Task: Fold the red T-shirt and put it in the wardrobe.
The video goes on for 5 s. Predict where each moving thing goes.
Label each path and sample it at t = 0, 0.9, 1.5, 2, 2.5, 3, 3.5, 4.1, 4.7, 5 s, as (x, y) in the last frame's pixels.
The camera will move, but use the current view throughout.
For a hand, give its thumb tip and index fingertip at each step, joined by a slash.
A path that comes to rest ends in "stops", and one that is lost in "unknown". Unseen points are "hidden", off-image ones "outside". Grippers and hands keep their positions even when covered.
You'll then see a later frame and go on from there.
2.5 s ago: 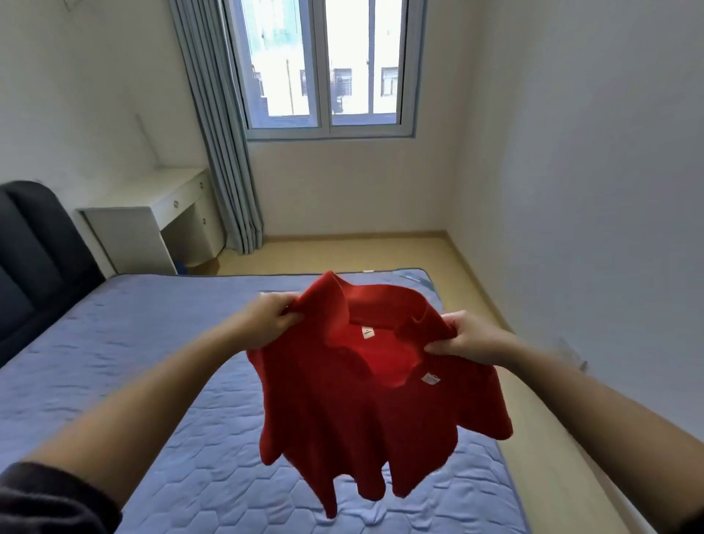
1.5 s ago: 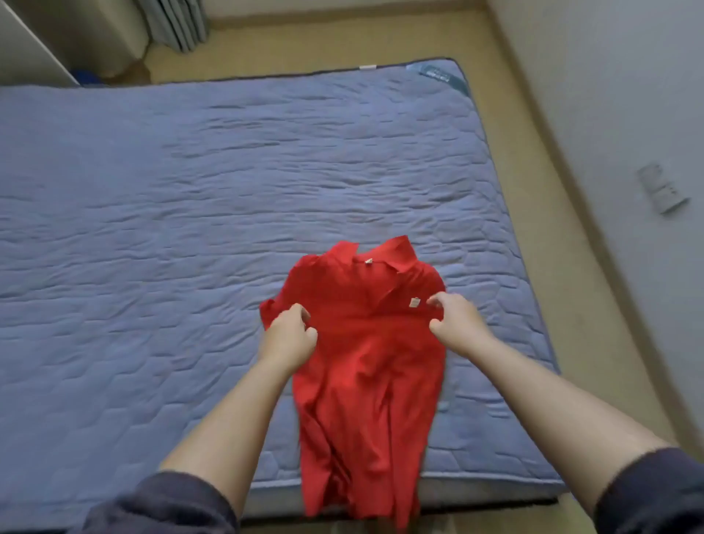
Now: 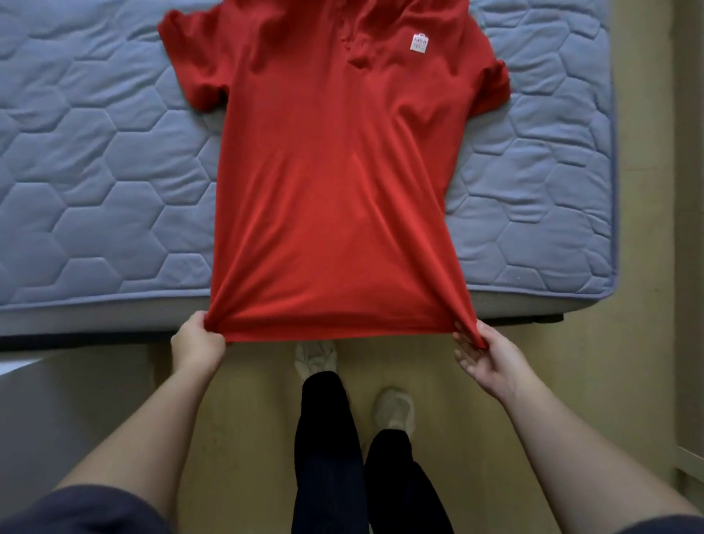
red polo T-shirt: (339, 165) (340, 185) (349, 170) (351, 155) (378, 152) (386, 151) (382, 139) (346, 155) (333, 154) (341, 146)
left hand: (205, 342)/(217, 323) (215, 329)/(219, 316) (227, 328)/(212, 319) (378, 154)/(373, 127) (421, 99)/(405, 58) (429, 112)/(402, 68) (377, 134)/(362, 92) (213, 48)/(212, 44) (154, 74)/(155, 86) (179, 96)/(175, 95)
right hand: (471, 325)/(467, 319) (481, 317)/(484, 325) (489, 334)/(477, 325) (494, 143)/(492, 135) (553, 69)/(562, 61) (512, 114)/(513, 109) (538, 105)/(563, 74) (264, 96)/(261, 54) (241, 34)/(252, 5) (233, 97)/(233, 65)

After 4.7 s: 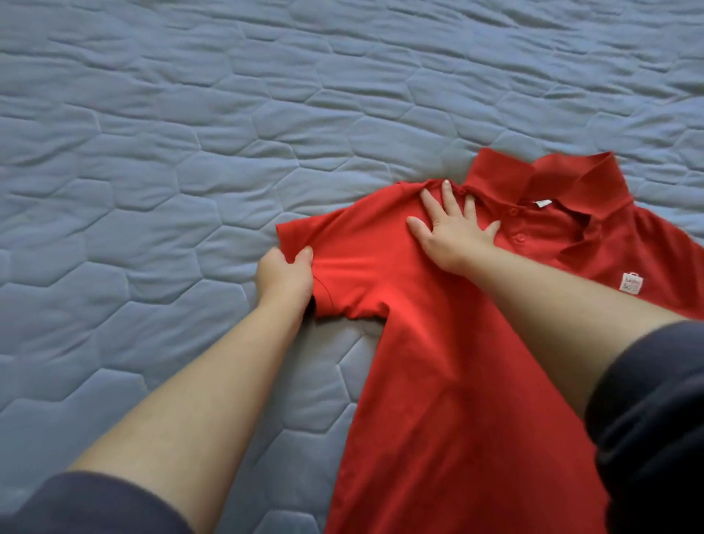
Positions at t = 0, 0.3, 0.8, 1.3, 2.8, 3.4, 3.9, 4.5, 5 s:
red polo T-shirt: (517, 391) (548, 399) (623, 428) (608, 422) (563, 392) (579, 415) (579, 415) (578, 449) (619, 484)
left hand: (302, 246)/(294, 253) (326, 276)/(319, 273) (545, 344)/(504, 303) (528, 370)/(490, 307) (547, 295)/(533, 299) (517, 361)/(484, 305) outside/(366, 508) outside outside
right hand: (409, 220)/(422, 190) (402, 300)/(399, 255) (673, 328)/(691, 289) outside (639, 241)/(636, 219) (593, 338)/(590, 293) outside outside outside

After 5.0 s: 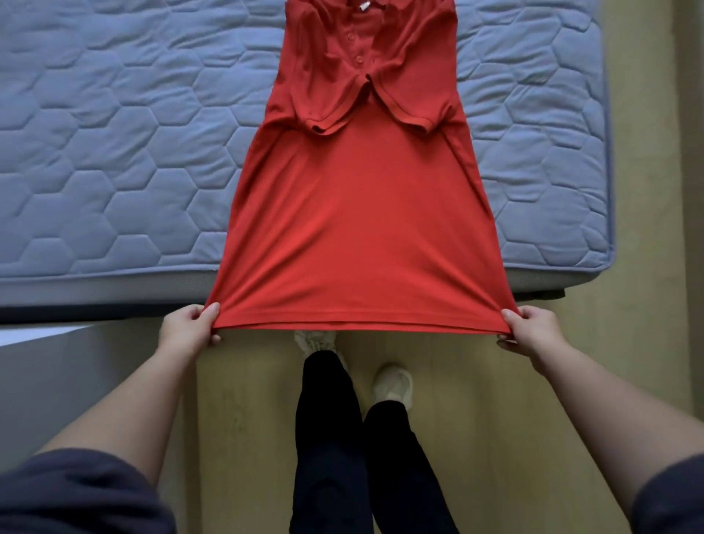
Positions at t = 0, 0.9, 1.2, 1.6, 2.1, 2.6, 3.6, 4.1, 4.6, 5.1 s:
red polo T-shirt: (365, 149) (368, 46) (367, 65) (370, 100) (374, 155) (372, 149) (369, 115) (369, 115) (361, 128) (349, 48)
left hand: (216, 304)/(218, 318) (262, 9)/(227, 3) (266, 92)/(254, 100) (266, 150)/(254, 156) (271, 128)/(246, 131) (265, 59)/(263, 50) (303, 141)/(288, 109) (288, 197)/(263, 208) (369, 179)/(365, 179) (306, 105)/(310, 105)
right hand: (502, 311)/(502, 318) (450, 47)/(483, 28) (455, 115)/(464, 129) (459, 161)/(464, 152) (474, 121)/(495, 117) (484, 54)/(486, 50) (397, 129)/(404, 98) (378, 173)/(367, 159) (340, 68)/(348, 41) outside

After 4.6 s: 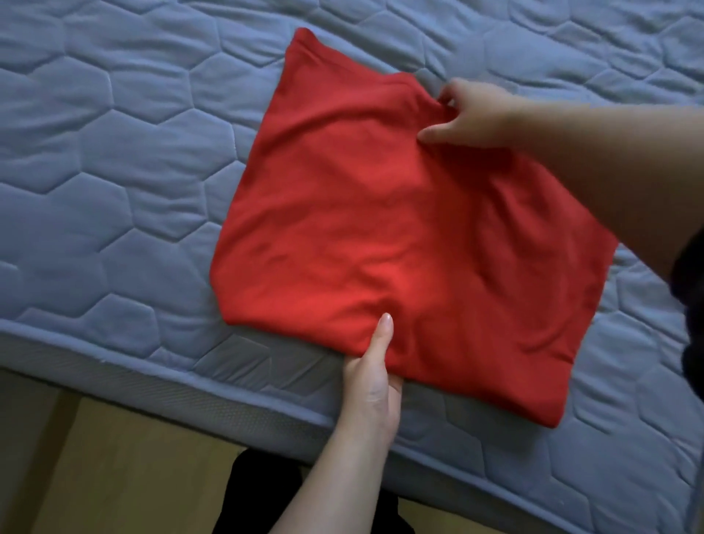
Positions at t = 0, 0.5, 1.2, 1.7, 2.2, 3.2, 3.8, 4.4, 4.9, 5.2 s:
red polo T-shirt: (412, 237) (462, 157) (430, 248) (420, 247) (423, 248) hidden hidden hidden hidden hidden
left hand: (396, 316)/(390, 305) (341, 237)/(350, 216) (258, 284)/(258, 284) (317, 165)/(307, 169) (432, 197)/(447, 137) unknown
right hand: (416, 136)/(439, 102) (566, 15)/(548, 50) (531, 389)/(513, 367) (523, 253)/(523, 251) (546, 319)/(537, 343) unknown

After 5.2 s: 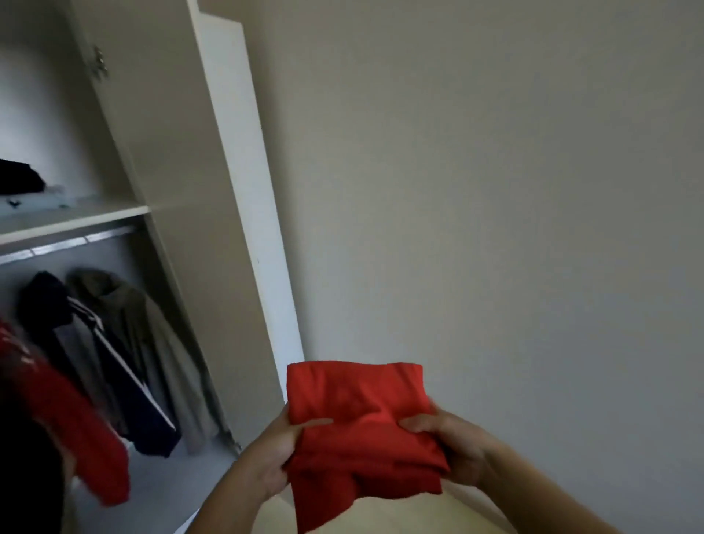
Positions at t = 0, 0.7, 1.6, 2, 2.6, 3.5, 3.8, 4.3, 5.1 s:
red polo T-shirt: (363, 435) (310, 387) (214, 402) (103, 383) outside outside outside outside outside
left hand: (349, 426)/(331, 405) (288, 351)/(282, 341) (205, 380)/(220, 359) (80, 382)/(62, 345) outside outside outside outside outside
right hand: (397, 436)/(387, 404) (294, 355)/(285, 356) (211, 341)/(197, 358) (134, 325)/(121, 334) outside outside outside outside outside

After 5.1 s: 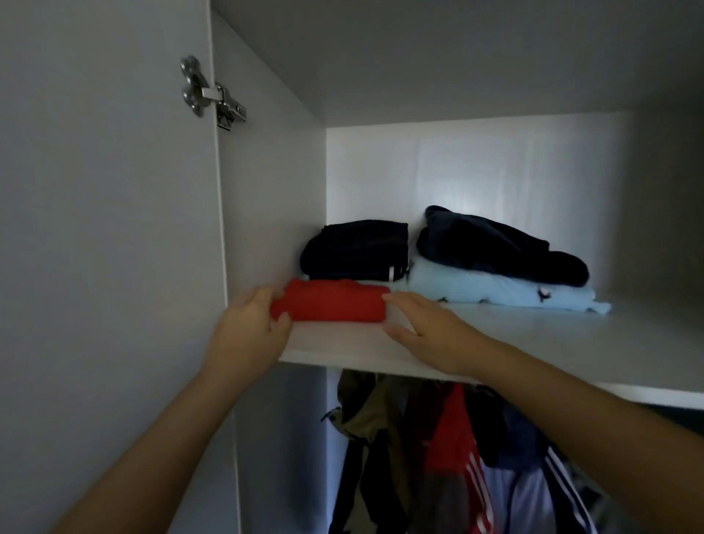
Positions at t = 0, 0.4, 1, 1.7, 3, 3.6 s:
white wardrobe door with black knob: (110, 275) (110, 275) (185, 329) (321, 339) (324, 322) (327, 323)
left hand: (285, 309)/(278, 290) outside unknown
right hand: (383, 323)/(381, 291) outside unknown

